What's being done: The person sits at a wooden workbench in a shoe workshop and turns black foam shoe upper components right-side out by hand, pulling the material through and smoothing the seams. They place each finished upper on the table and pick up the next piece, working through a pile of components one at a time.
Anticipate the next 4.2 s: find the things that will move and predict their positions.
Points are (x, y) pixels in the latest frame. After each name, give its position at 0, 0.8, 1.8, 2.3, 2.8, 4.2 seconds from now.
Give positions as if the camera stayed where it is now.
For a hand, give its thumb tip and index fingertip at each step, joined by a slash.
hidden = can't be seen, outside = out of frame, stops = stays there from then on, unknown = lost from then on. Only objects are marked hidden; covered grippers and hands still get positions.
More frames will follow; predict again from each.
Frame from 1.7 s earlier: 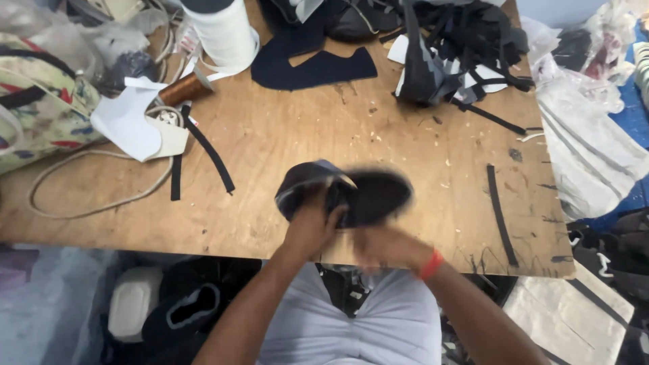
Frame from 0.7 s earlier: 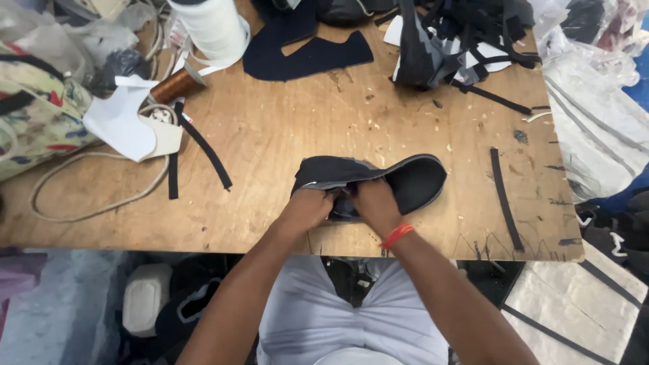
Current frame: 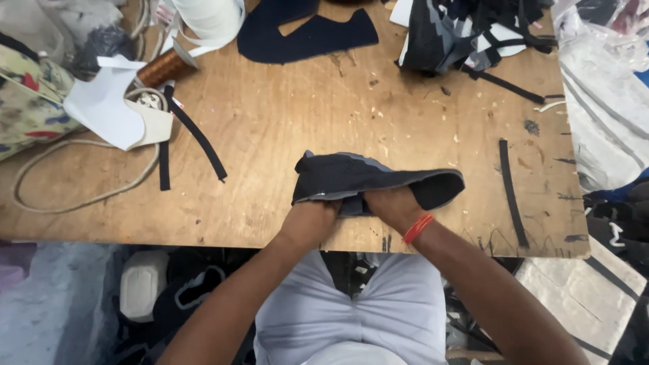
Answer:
black shoe upper with grey trim and logo: (430, 43) (430, 43) (430, 43) (396, 79) (365, 236) (324, 178)
left hand: (332, 216)/(333, 199) (374, 247)/(357, 191) (262, 257)/(272, 232) (333, 230)/(315, 192) (416, 357)/(413, 292) (343, 226)/(346, 218)
right hand: (369, 187)/(364, 175) (371, 217)/(358, 211) (442, 140)/(431, 130) (425, 39)/(435, 37) (440, 180)/(428, 180) (409, 174)/(417, 183)

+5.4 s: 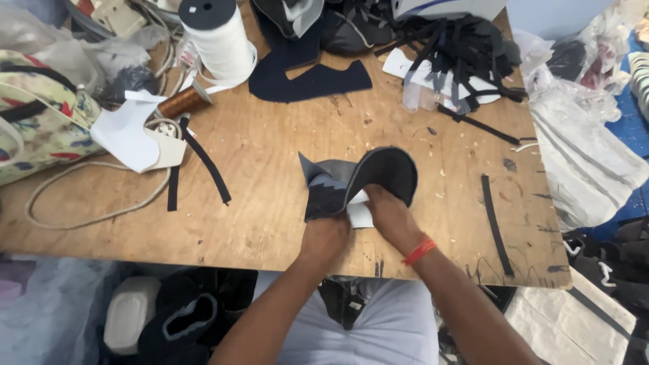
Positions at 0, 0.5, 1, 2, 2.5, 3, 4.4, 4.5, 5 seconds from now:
black shoe upper with grey trim and logo: (357, 185) (360, 180) (363, 186) (332, 179) (342, 203) (345, 201) (321, 190) (325, 187) (333, 212)
left hand: (340, 223)/(340, 210) (349, 221)/(341, 207) (355, 222)/(351, 205) (343, 230)/(340, 204) unknown
right hand: (366, 200)/(364, 192) (362, 201)/(363, 191) (365, 199)/(368, 202) (332, 193)/(324, 190) (347, 214)/(348, 200) (347, 230)/(347, 225) (352, 236)/(348, 211) (355, 228)/(350, 206) (363, 229)/(356, 217)

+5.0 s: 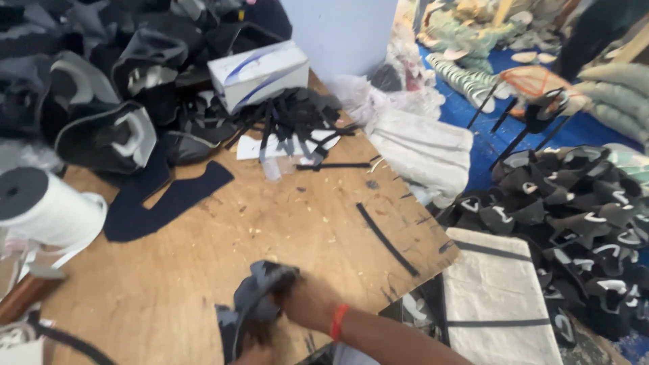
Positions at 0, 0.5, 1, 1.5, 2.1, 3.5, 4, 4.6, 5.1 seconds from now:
black shoe upper with grey trim and logo: (253, 304) (267, 286) (216, 317) (209, 332) (215, 317) (215, 335) (204, 336) (208, 313) (204, 311)
left hand: (265, 342)/(261, 326) (289, 338)/(288, 332) (228, 327)/(236, 306) (223, 331)/(230, 298) (238, 308)/(235, 298) (228, 345)/(234, 326) (218, 334)/(223, 317) (229, 308)/(233, 303) (227, 313)/(231, 310)
right hand: (275, 312)/(267, 302) (252, 315)/(242, 291) (255, 314)/(260, 305) (260, 314)/(245, 302) (264, 303)/(264, 300) (266, 333)/(248, 332) (248, 330)/(242, 325) (243, 309)/(240, 302) (246, 314)/(240, 304)

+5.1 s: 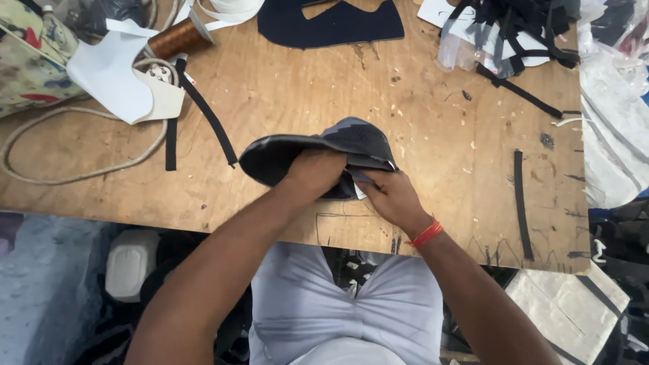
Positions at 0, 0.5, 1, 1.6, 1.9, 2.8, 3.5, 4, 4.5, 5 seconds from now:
black shoe upper with grey trim and logo: (318, 154) (329, 173) (332, 170) (298, 188) (368, 183) (403, 172) (407, 172) (405, 175) (405, 179) (398, 189)
left hand: (334, 169)/(336, 168) (319, 195)/(327, 175) (337, 214)/(338, 191) (349, 206)/(352, 185) (377, 206)/(364, 164) (363, 174)/(357, 176) (367, 179)/(367, 168) (363, 200)/(362, 181) (368, 212)/(364, 187) (383, 237)/(377, 190)
right hand: (359, 184)/(355, 171) (348, 211)/(348, 184) (342, 193)/(340, 183) (349, 167)/(343, 150) (366, 256)/(370, 253) (370, 180)/(378, 169) (380, 165)/(382, 153) (389, 179)/(382, 165) (394, 188)/(388, 167) (392, 232)/(377, 224)

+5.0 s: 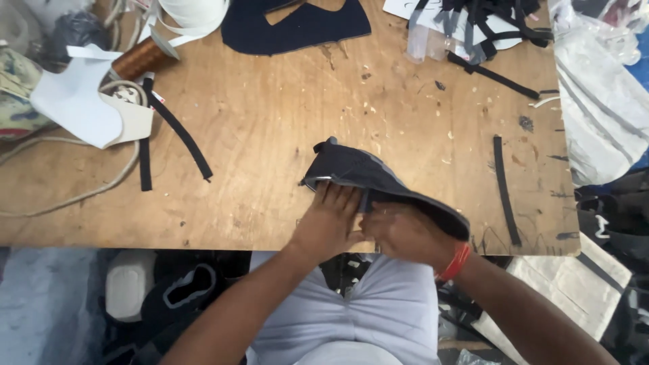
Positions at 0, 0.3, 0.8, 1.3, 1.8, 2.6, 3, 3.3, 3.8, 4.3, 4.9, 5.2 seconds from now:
black shoe upper with grey trim and logo: (380, 185) (391, 179) (380, 157) (350, 182) (315, 241) hidden hidden hidden hidden hidden hidden hidden
black shoe upper with grey trim and white padding: hidden hidden outside outside outside outside outside outside (365, 180) (372, 297) (329, 172) (321, 168)
left hand: (369, 235)/(359, 188) (368, 263)/(368, 213) (363, 272)/(355, 257) (402, 278)/(396, 236) (359, 355)/(366, 330) outside outside outside (349, 228)/(376, 197) (323, 193)/(349, 150) (341, 192)/(348, 164) (338, 198)/(345, 158)
right hand: (378, 230)/(362, 222) (372, 196)/(372, 182) (360, 200)/(359, 171) (419, 216)/(393, 203) (414, 195)/(411, 252) unknown

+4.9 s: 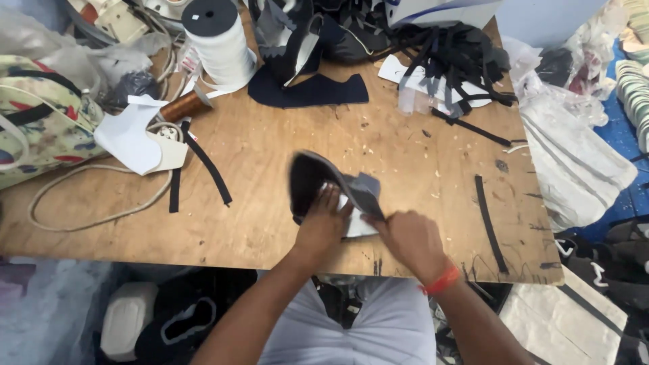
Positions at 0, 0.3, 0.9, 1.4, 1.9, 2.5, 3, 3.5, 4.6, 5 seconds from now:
black shoe upper with grey trim and white padding: (333, 195) (327, 188) (367, 195) (341, 185) (360, 169) (358, 198) (359, 192) (341, 179) (350, 189) (361, 204)
left hand: (342, 222)/(348, 199) (339, 228)/(345, 193) (346, 232)/(346, 229) (360, 219)/(353, 199) (362, 215)/(353, 197) (367, 211)/(367, 192) (357, 209)/(365, 190) (328, 201)/(334, 193) (338, 214)/(347, 196) (356, 233)/(355, 208)
right hand: (374, 220)/(366, 209) (325, 198)/(319, 193) (369, 212)/(371, 203) (354, 204)/(355, 199) (348, 188)/(353, 185) (357, 206)/(353, 190) (359, 215)/(360, 207) (366, 228)/(351, 203) (359, 216)/(358, 204) (364, 228)/(355, 205)

